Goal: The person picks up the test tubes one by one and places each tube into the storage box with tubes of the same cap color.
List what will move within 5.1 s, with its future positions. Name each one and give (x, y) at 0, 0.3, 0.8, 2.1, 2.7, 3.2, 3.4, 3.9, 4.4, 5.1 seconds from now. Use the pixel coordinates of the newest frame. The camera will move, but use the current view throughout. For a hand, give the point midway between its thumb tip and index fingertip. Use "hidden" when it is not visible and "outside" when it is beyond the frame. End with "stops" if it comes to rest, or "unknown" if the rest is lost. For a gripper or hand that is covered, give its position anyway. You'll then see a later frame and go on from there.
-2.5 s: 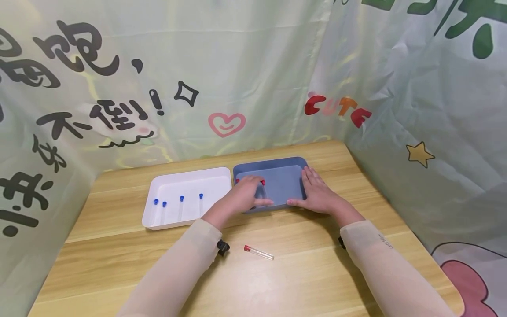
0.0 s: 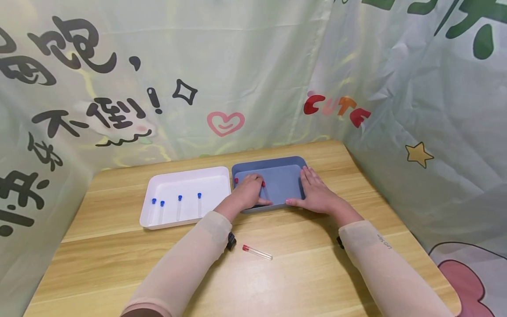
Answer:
left hand: (272, 193) (272, 193) (268, 188) (251, 235) (257, 262) (263, 262) (264, 261) (267, 260) (266, 260) (265, 253)

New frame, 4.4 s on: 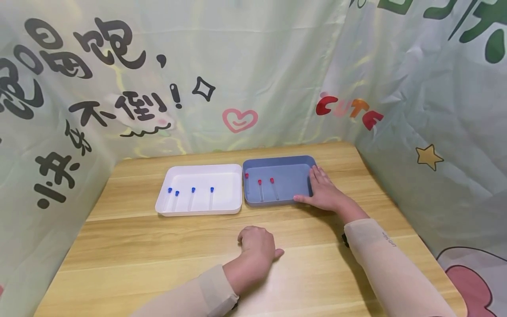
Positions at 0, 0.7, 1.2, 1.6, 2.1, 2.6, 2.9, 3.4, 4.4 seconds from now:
clear test tube with red cap: hidden (274, 245) (274, 234) (273, 230) (270, 216) (270, 205) (271, 200) (275, 191) (279, 182)
left hand: (273, 252) (272, 245) (279, 235) (280, 230) (277, 216) (276, 204) (277, 200) (281, 192) (288, 182)

